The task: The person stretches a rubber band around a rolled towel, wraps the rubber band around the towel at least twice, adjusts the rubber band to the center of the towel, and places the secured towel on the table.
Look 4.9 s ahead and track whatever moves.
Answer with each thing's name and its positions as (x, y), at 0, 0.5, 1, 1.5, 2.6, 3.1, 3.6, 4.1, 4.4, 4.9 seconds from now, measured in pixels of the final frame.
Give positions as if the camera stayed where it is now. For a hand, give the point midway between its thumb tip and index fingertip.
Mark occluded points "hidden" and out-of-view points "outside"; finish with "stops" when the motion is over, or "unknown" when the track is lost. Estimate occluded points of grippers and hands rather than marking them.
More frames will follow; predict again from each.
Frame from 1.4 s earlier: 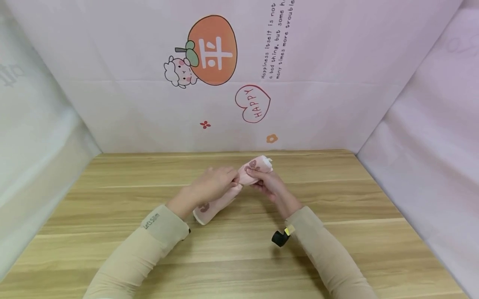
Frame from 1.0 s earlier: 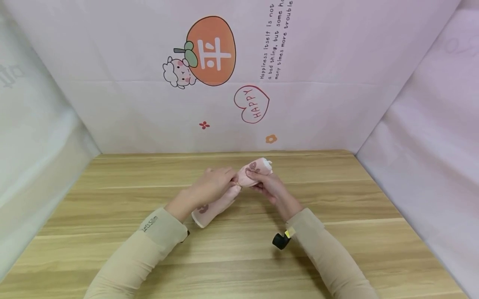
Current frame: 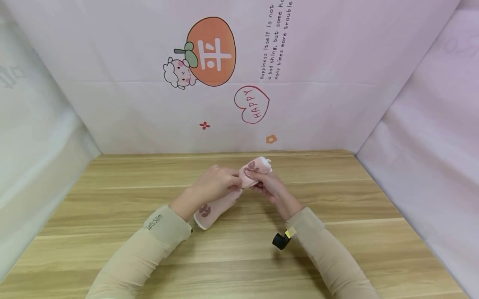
rolled pink floral towel: (236, 191) (234, 189) (235, 189) (235, 190) (234, 183) (231, 178) (231, 183) (234, 184) stops
thin brown rubber band: (241, 187) (238, 186) (239, 184) (239, 187) (237, 178) (235, 177) (237, 179) stops
left hand: (244, 188) (241, 187) (243, 186) (242, 189) (241, 187) (233, 181) (234, 183) (230, 189) (227, 187) (242, 176)

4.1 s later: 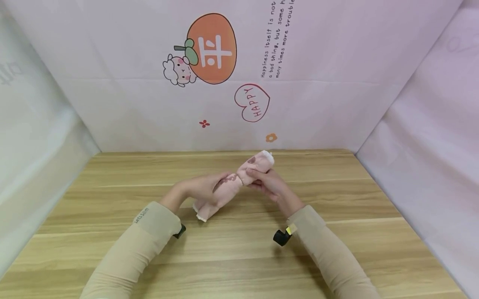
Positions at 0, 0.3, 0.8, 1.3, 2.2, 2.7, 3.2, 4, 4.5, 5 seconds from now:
left hand: (230, 188) (227, 186) (243, 175) (242, 181) (238, 185) (235, 188) (238, 184) (239, 186) (235, 183) (237, 187)

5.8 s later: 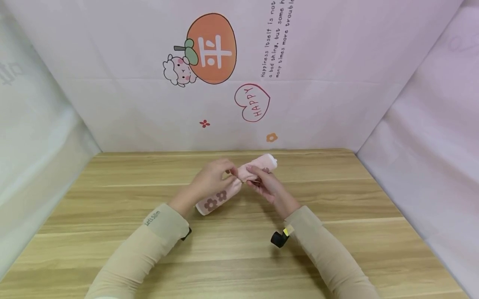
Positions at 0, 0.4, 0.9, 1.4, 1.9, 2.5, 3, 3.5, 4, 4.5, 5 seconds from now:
thin brown rubber band: (240, 179) (242, 182) (242, 183) (243, 182) (244, 181) (239, 175) (236, 178) (238, 180) (236, 183) (233, 186) (233, 188)
left hand: (241, 177) (245, 181) (243, 181) (244, 181) (246, 180) (238, 182) (234, 183) (225, 185) (212, 186) (211, 188) (209, 190)
right hand: (253, 169) (254, 170) (253, 169) (256, 168) (256, 168) (259, 169) (265, 163) (271, 172) (272, 182) (270, 184) (270, 188)

